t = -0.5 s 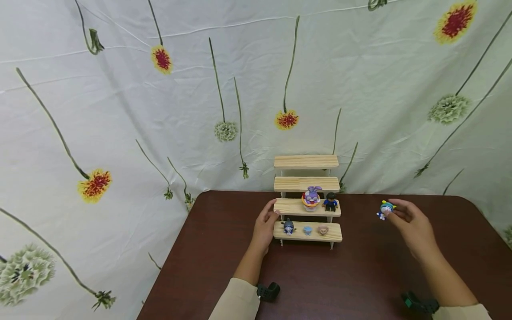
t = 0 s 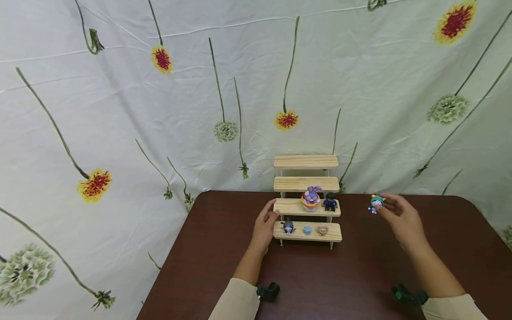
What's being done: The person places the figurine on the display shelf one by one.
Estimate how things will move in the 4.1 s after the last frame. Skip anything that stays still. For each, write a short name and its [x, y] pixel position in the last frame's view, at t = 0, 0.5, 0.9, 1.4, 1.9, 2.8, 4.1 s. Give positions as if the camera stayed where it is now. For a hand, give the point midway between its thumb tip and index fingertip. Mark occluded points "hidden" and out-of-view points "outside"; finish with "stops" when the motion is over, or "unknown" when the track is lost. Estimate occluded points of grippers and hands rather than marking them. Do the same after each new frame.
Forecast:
small blue and white figurine with a green and yellow hat: [376, 204] [364, 198] [356, 193] [347, 188] [342, 186] [336, 182] [335, 182]
right hand: [366, 199] [355, 192] [344, 189] [336, 185] [331, 182] [325, 179] [340, 174]

